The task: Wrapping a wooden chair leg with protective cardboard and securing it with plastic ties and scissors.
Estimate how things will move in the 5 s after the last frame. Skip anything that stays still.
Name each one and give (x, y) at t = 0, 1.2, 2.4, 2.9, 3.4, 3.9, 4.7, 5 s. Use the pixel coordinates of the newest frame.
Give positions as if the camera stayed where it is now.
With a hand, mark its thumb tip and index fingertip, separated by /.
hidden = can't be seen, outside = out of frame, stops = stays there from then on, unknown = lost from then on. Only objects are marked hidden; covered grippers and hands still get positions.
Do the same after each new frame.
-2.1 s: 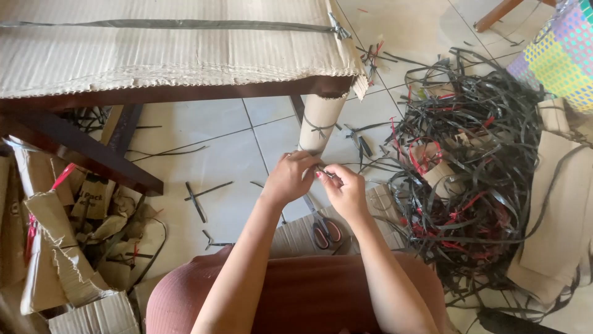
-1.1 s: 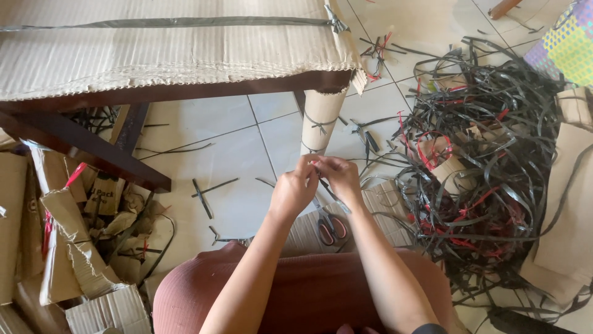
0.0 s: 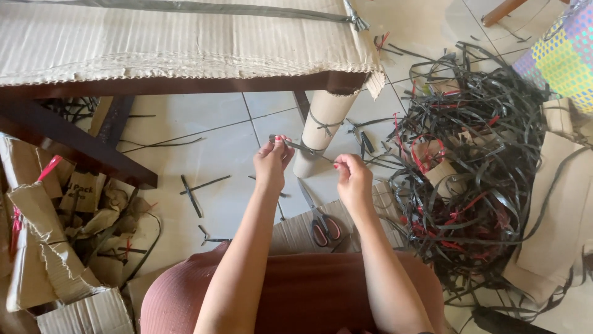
scissors with black and orange handles: (321, 221) (315, 216) (320, 181) (338, 208) (354, 218) (341, 229) stops
long black plastic tie: hidden hidden hidden hidden hidden (365, 174) (338, 166) (302, 179)
left hand: (280, 138)/(285, 138) (297, 161)/(304, 168) (290, 168)/(299, 172) (290, 197)/(296, 188) (275, 189)/(277, 176) (289, 192)/(294, 181) (316, 180)/(317, 176) (300, 176)/(301, 175)
right hand: (338, 164)/(337, 162) (322, 234)/(328, 225) (337, 177)/(325, 203) (337, 221)/(345, 223) (357, 227)/(359, 232) (352, 180)/(356, 179) (332, 189)/(323, 169) (313, 215)/(307, 185)

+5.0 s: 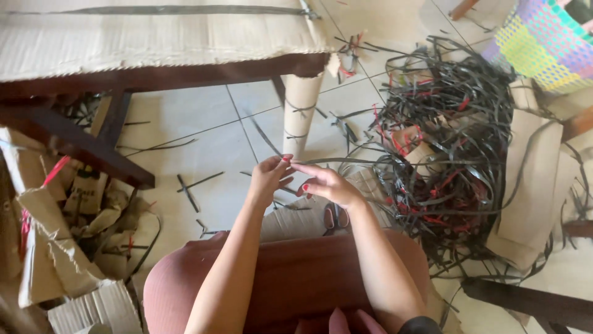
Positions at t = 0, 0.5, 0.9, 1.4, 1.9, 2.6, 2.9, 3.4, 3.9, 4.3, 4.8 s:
long black plastic tie: (289, 161) (290, 158) (296, 171) (297, 155) (294, 136) (305, 156) (303, 158) (306, 161) stops
left hand: (288, 159)/(289, 159) (286, 153)/(287, 153) (295, 166)/(294, 165) (279, 148)/(279, 144) (282, 128)/(292, 124) (300, 163)/(300, 167) (300, 165)/(298, 171) (306, 163)/(312, 170) (300, 160)/(289, 158) (306, 165)/(302, 161) (305, 167)/(302, 162)
right hand: (301, 189)/(294, 165) (298, 163)/(299, 156) (304, 184)/(304, 184) (317, 142)/(316, 139) (320, 140)/(317, 135) (317, 158)/(314, 157) (303, 163)/(304, 160) (304, 163)/(303, 161) (307, 164)/(319, 158) (302, 159)/(308, 158) (304, 163)/(306, 163)

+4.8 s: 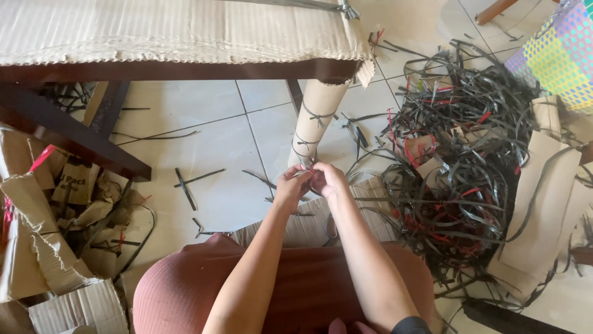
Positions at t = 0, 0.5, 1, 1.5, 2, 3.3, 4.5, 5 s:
left hand: (312, 172)/(309, 167) (310, 171)/(310, 169) (309, 167)/(310, 168) (312, 167)/(311, 172) (309, 172)/(310, 178) (311, 170)/(313, 176) (283, 168)/(293, 167) (290, 163)/(299, 162)
right hand: (310, 167)/(312, 166) (312, 169)/(311, 158) (314, 160)/(312, 160) (314, 159)/(317, 160) (313, 161)/(314, 161) (317, 163)/(317, 166) (332, 153)/(339, 158) (321, 147)/(321, 149)

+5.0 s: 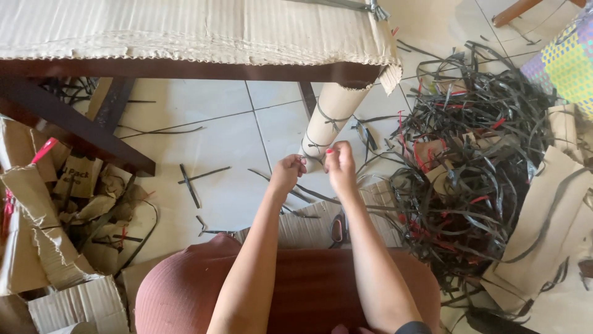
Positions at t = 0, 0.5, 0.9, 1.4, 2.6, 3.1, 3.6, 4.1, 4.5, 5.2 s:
long black plastic tie: (313, 160) (312, 158) (311, 163) (311, 160) (311, 169) (311, 168) (313, 162) (315, 164) (313, 160) (320, 195)
left hand: (296, 163)/(306, 162) (298, 146)/(306, 133) (298, 165)/(298, 166) (298, 162)/(308, 160) (317, 166)/(310, 166) (308, 170)/(298, 164) (307, 167)/(313, 159) (306, 166)/(308, 162) (291, 159)/(292, 158) (319, 175)/(319, 176)
right hand: (329, 148)/(329, 150) (326, 151)/(321, 142) (316, 165)/(324, 154) (324, 161)/(324, 160) (309, 181)/(312, 169) (307, 175)/(311, 174) (312, 166)/(312, 162) (320, 168)/(318, 159) (337, 166)/(332, 165) (334, 199)/(329, 201)

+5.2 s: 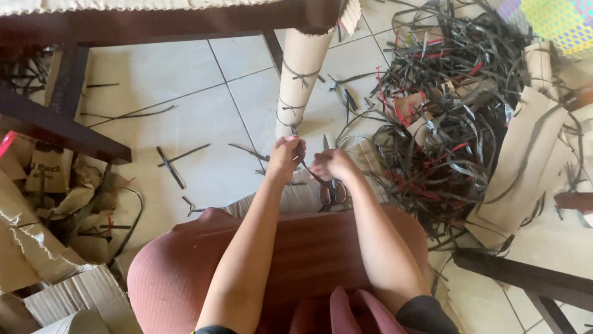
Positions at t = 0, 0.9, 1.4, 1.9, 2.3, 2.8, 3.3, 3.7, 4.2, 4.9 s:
scissors with black and orange handles: (331, 186) (339, 175) (326, 161) (318, 150) (333, 163) (327, 173) stops
long black plastic tie: (301, 160) (291, 161) (292, 165) (292, 165) (299, 175) (305, 171) (254, 187) (233, 181) (134, 225) (104, 311)
left hand: (297, 139)/(298, 140) (282, 142)/(291, 139) (288, 142)/(292, 147) (287, 138)/(282, 145) (290, 150)/(299, 150) (292, 152)/(289, 143) (215, 170)/(210, 154) (220, 172)/(229, 168) (105, 210)/(122, 209) (37, 293)/(47, 292)
right hand: (315, 161)/(311, 164) (348, 177)/(353, 174) (323, 171)/(331, 174) (326, 149)/(331, 164) (340, 173)/(345, 179) (313, 171)/(299, 179) (306, 211)/(296, 226) (238, 185)/(236, 200) (149, 241)/(150, 235) (145, 314)/(154, 306)

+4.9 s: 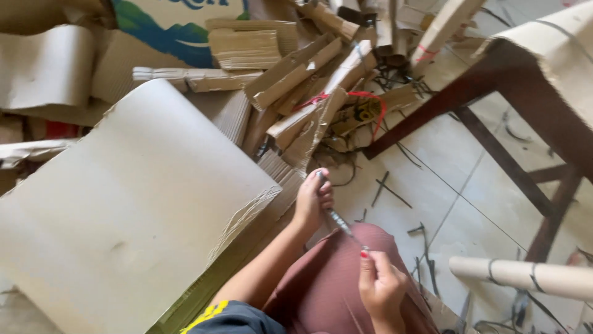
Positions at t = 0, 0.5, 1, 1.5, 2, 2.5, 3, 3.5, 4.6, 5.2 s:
scissors with black and orange handles: (463, 326) (463, 326) (463, 326) (463, 326) (463, 326) (463, 326) (463, 326) (463, 326) (450, 318) (437, 297)
long black plastic tie: (339, 221) (299, 218) (311, 233) (314, 248) (393, 214) (417, 218) (409, 216) (446, 318) (457, 218) (457, 218)
curled corrugated cardboard sheet: (134, 209) (134, 209) (165, 194) (212, 136) (258, 127) (301, 129) (291, 127) (337, 165) (338, 152) (290, 124)
left hand: (324, 172)/(326, 176) (211, 202)/(219, 201) (87, 259)/(89, 265) (211, 184)/(187, 164) (351, 202)/(310, 146) (352, 179)/(325, 153) (330, 182)/(310, 163) (333, 180)/(306, 163) (324, 182)/(319, 171) (320, 174)/(302, 164)
right hand: (366, 256)/(366, 257) (340, 241)/(345, 250) (332, 255)/(339, 265) (331, 269)/(338, 277) (342, 227)/(380, 204) (398, 204)/(397, 205) (386, 215)/(410, 205) (444, 328)/(434, 324) (440, 320)/(445, 327) outside/(405, 312)

